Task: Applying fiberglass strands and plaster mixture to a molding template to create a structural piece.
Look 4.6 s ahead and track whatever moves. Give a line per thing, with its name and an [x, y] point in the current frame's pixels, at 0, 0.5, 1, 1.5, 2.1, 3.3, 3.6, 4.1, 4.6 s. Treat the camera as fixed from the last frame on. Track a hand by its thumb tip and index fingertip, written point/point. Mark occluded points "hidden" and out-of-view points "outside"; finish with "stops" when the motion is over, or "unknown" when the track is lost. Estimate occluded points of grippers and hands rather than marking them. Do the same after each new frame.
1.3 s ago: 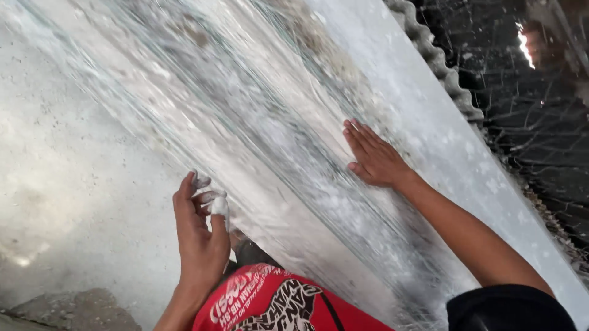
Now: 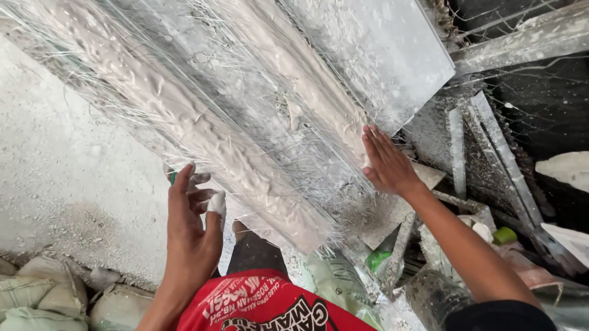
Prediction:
left hand: [220, 206]/[193, 165] [194, 212]/[164, 167] [52, 171]/[8, 128] outside unknown
right hand: [364, 163]/[366, 129] [305, 129]/[311, 93] [169, 15]/outside outside unknown

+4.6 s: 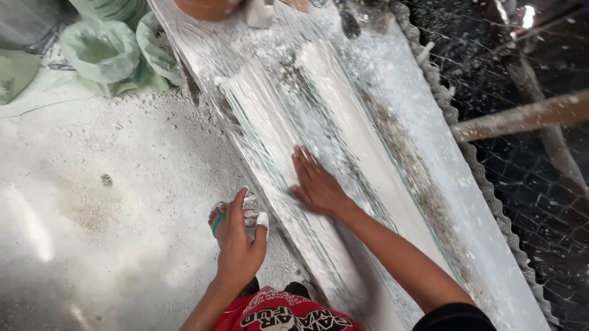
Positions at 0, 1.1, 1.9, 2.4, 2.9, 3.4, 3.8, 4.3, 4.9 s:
left hand: [260, 226]/[246, 190] outside outside outside outside outside outside outside [153, 259]/[139, 227]
right hand: [292, 186]/[294, 153] outside outside outside outside outside outside [264, 294]/[279, 273] [215, 151]/[232, 123]

